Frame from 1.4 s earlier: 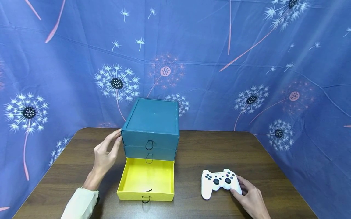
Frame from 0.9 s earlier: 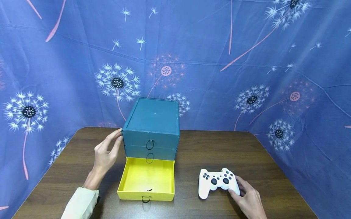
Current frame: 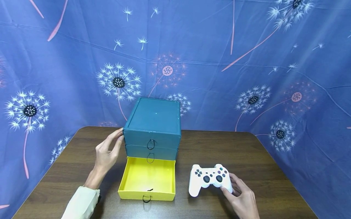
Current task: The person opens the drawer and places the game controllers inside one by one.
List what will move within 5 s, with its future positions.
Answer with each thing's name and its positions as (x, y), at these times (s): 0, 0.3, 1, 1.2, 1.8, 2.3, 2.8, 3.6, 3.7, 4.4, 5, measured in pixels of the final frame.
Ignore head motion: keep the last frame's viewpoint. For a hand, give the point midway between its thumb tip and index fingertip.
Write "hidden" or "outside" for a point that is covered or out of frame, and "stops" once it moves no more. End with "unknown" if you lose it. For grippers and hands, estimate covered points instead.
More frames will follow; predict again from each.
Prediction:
white game controller: (211, 178) (207, 177) (194, 177) (189, 177) (178, 177) (170, 177) (165, 177) (160, 174) (159, 174) (154, 172) (154, 172)
right hand: (229, 183) (225, 183) (213, 182) (207, 181) (196, 180) (187, 180) (183, 179) (177, 178) (177, 177) (172, 177) (172, 176)

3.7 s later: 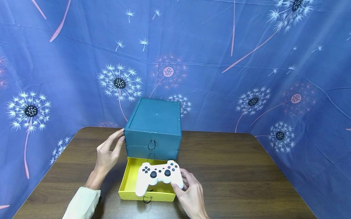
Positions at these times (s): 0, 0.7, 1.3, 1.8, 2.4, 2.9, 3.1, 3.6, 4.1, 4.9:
right hand: (177, 178) (173, 177) (172, 177) (171, 178) (171, 178) (171, 180) (170, 180) (166, 186) (151, 207) (144, 208)

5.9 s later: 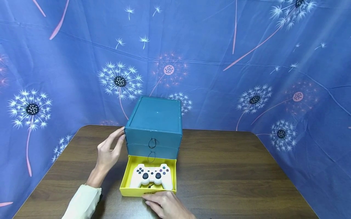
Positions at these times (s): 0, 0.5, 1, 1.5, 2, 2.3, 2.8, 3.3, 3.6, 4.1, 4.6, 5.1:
yellow drawer: (149, 177) (149, 176) (150, 174) (150, 173) (150, 172) (150, 171) (151, 170) (151, 169) (151, 169) stops
right hand: (146, 204) (147, 202) (147, 200) (147, 197) (147, 195) (147, 193) (147, 191) (148, 188) (148, 186) (149, 183) (149, 181) (150, 178)

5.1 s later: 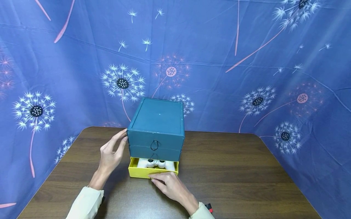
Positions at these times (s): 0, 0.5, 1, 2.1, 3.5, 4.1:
right hand: (152, 180) (152, 178) (153, 175) (154, 172) (154, 170) (154, 169)

